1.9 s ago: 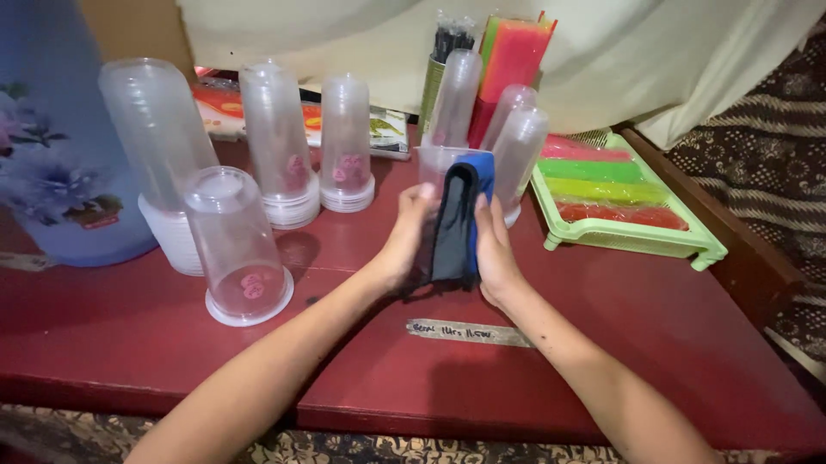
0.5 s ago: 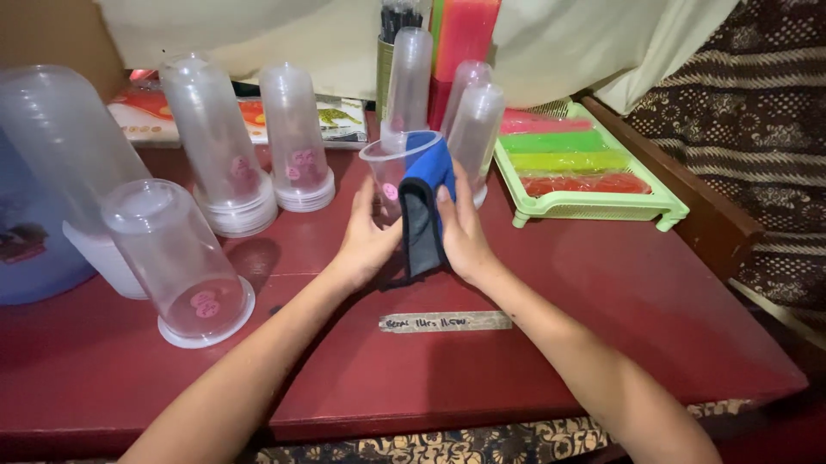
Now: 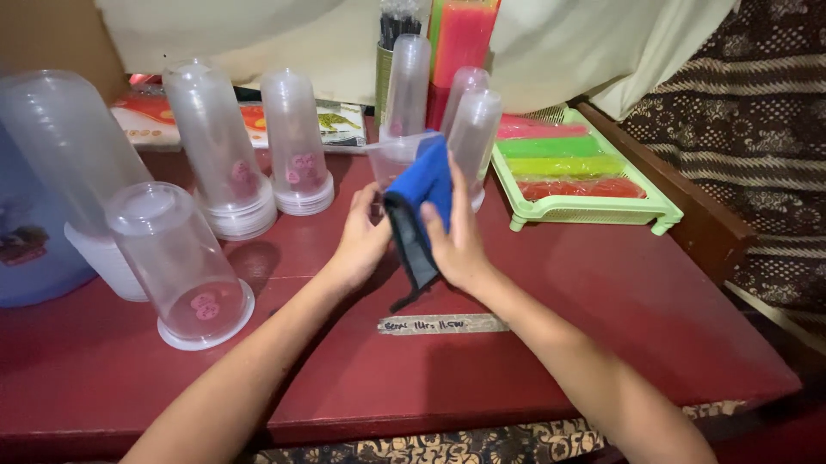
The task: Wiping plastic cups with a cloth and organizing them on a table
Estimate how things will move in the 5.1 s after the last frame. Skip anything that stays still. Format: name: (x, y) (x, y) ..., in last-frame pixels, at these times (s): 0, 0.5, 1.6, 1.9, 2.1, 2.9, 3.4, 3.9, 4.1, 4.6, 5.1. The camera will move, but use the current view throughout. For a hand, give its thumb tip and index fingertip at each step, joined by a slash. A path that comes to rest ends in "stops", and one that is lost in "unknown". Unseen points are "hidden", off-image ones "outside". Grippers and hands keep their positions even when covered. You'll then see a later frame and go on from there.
clear plastic cup with pink sticker: (398, 178) (375, 157) (404, 208) (409, 236) (411, 229) (416, 200) (402, 192) (406, 196) (407, 198) (371, 175) (382, 181)
blue and gray cloth: (421, 213) (374, 226) (558, 131) (445, 192) (442, 186) (451, 258) stops
left hand: (405, 208)/(391, 182) (378, 186)/(378, 195) (398, 182)/(401, 194) (428, 219)/(419, 216) (435, 226)/(407, 197) (426, 231)/(407, 162) (401, 182)/(387, 163) (374, 170)/(406, 198) (376, 166)/(402, 185) (329, 153)/(366, 173) (365, 136)/(388, 158)
right hand: (425, 203)/(446, 156) (370, 279)/(348, 246) (595, 126)/(576, 100) (447, 177)/(429, 185) (458, 175)/(439, 188) (501, 165)/(471, 115) (440, 186)/(454, 125) (442, 178)/(446, 143) (457, 161)/(452, 139) (510, 139)/(456, 143) (431, 183)/(430, 152)

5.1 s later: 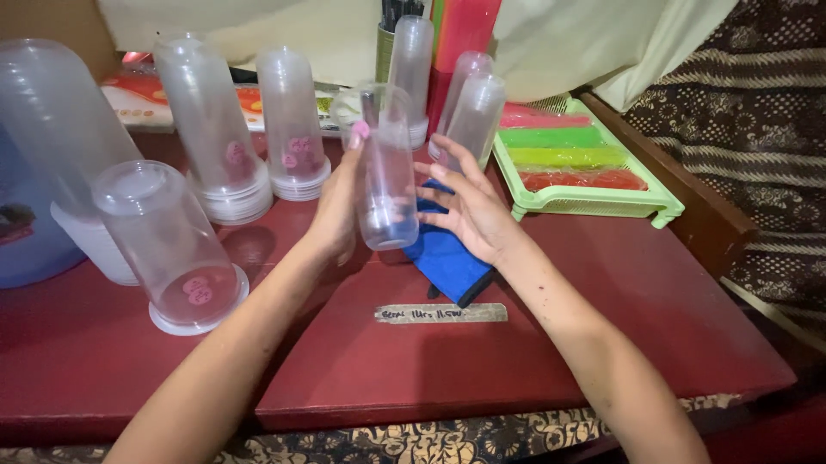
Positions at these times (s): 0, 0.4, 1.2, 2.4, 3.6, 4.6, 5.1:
clear plastic cup with pink sticker: (382, 168) (401, 167) (411, 144) (433, 142) (414, 147) (458, 137) (458, 139)
left hand: (366, 120)/(388, 144) (369, 152)/(370, 163) (383, 201)/(374, 120) (425, 199)/(412, 161) (438, 223)/(415, 157) (445, 223)/(409, 136) (448, 226)/(419, 141)
right hand: (432, 171)/(431, 139) (435, 164)/(429, 149) (426, 180)/(441, 129) (419, 185)/(464, 122) (420, 194)/(441, 127) (444, 164)/(485, 117) (457, 164)/(478, 130)

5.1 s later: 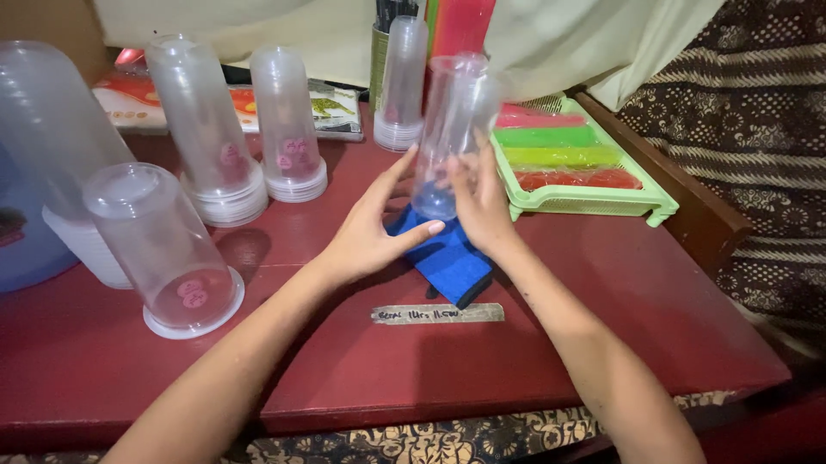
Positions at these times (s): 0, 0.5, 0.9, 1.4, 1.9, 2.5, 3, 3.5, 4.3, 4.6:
clear plastic cup with pink sticker: (452, 139) (363, 112) (301, 119) (240, 118) (220, 139) (183, 139) (155, 139) (140, 177) (135, 183) (135, 183)
left hand: (442, 225)/(413, 141) (411, 186)/(354, 125) (382, 146)/(323, 109) (348, 119)/(278, 102) (319, 107)/(264, 84) (273, 95)/(240, 77) (202, 99)/(243, 63) (197, 105)/(194, 60) (150, 85)/(197, 31) (142, 88)/(210, 30)
right hand: (451, 164)/(471, 130) (414, 187)/(444, 129) (416, 186)/(437, 133) (413, 191)/(429, 140) (407, 197)/(417, 147) (406, 199)/(415, 151) (403, 201)/(412, 156) (407, 198)/(410, 156) (406, 198)/(409, 159) (403, 201)/(406, 162)

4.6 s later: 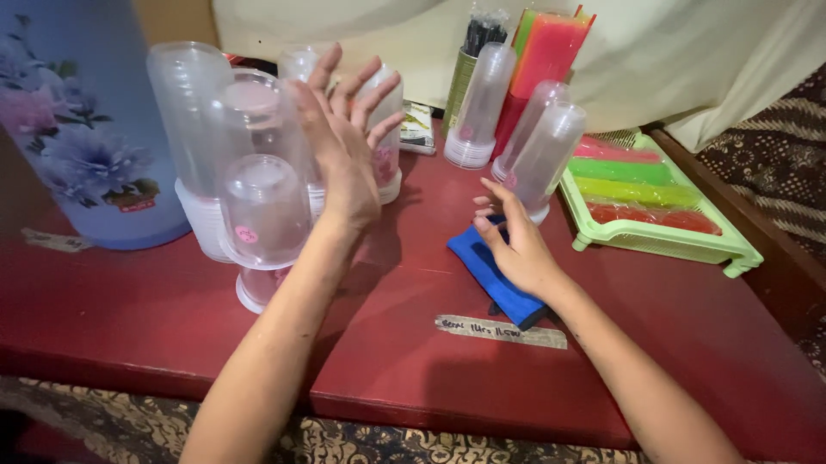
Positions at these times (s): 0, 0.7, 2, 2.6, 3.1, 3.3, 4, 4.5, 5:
clear plastic cup with pink sticker: (263, 174) (263, 174) (307, 221) (292, 218) (301, 221) (303, 220) (298, 226) (301, 233) (303, 232)
left hand: (296, 95)/(342, 48) (421, 83)/(378, 42) (307, 72)/(273, 85) (278, 137)/(269, 109) (320, 98)/(251, 87) (332, 109)/(258, 84) (330, 137)/(265, 104) (334, 150)/(269, 115) (339, 155)/(274, 130)
right hand: (478, 218)/(483, 181) (519, 195)/(528, 169) (523, 202)/(548, 181) stops

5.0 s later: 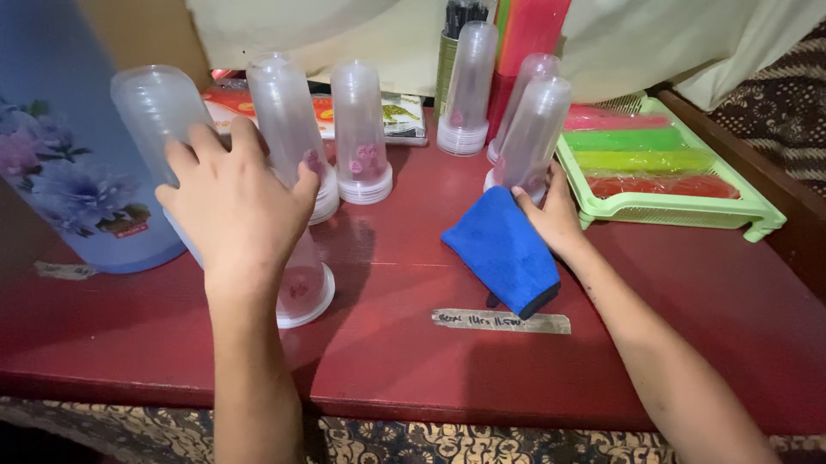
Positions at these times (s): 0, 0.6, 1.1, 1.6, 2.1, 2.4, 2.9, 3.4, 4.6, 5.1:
blue and gray cloth: (503, 250) (503, 250) (503, 250) (503, 250) (503, 250) (503, 250) (489, 253) (487, 220) (435, 208) (440, 210)
stack of clear plastic cups: (530, 142) (530, 142) (530, 142) (528, 141) (536, 140) (558, 137) (551, 143) (535, 141) stops
left hand: (310, 161)/(241, 144) (306, 162)/(243, 148) (295, 171)/(241, 146) (297, 168)/(237, 139) (346, 146)/(257, 120) (490, 177)/(455, 123) (484, 207)/(464, 193) (462, 162)/(460, 144) (450, 206)/(465, 197) (465, 155)/(489, 155)
right hand: (517, 189)/(541, 160) (516, 189)/(540, 160) (517, 189)/(541, 161) (514, 188)/(552, 151) (510, 187)/(534, 163) (514, 181)/(540, 164) (507, 182)/(538, 168) (531, 165)/(579, 132) (499, 192)/(497, 188) (482, 187)/(488, 166)

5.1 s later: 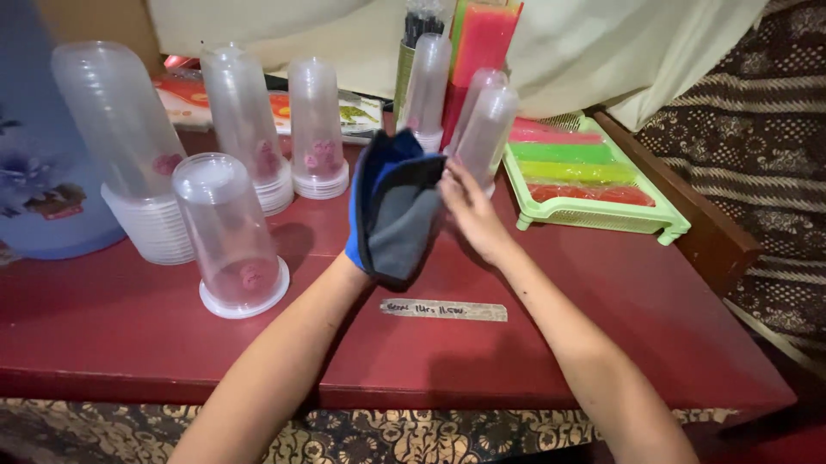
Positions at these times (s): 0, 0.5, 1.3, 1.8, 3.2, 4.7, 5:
blue and gray cloth: (395, 206) (463, 208) (461, 199) (477, 230) (433, 241) (441, 265) (442, 271)
left hand: (421, 154)/(445, 156) (460, 172)/(464, 162) (347, 171)/(336, 161) (422, 253)/(429, 224) (431, 225)/(419, 197) (434, 253)/(404, 211) (426, 245)/(403, 207)
right hand: (436, 185)/(443, 166) (478, 174)/(498, 149) (549, 161)/(552, 160) (527, 163)/(521, 167) (450, 225)/(461, 199) (538, 278)/(545, 276) (534, 274)/(529, 255)

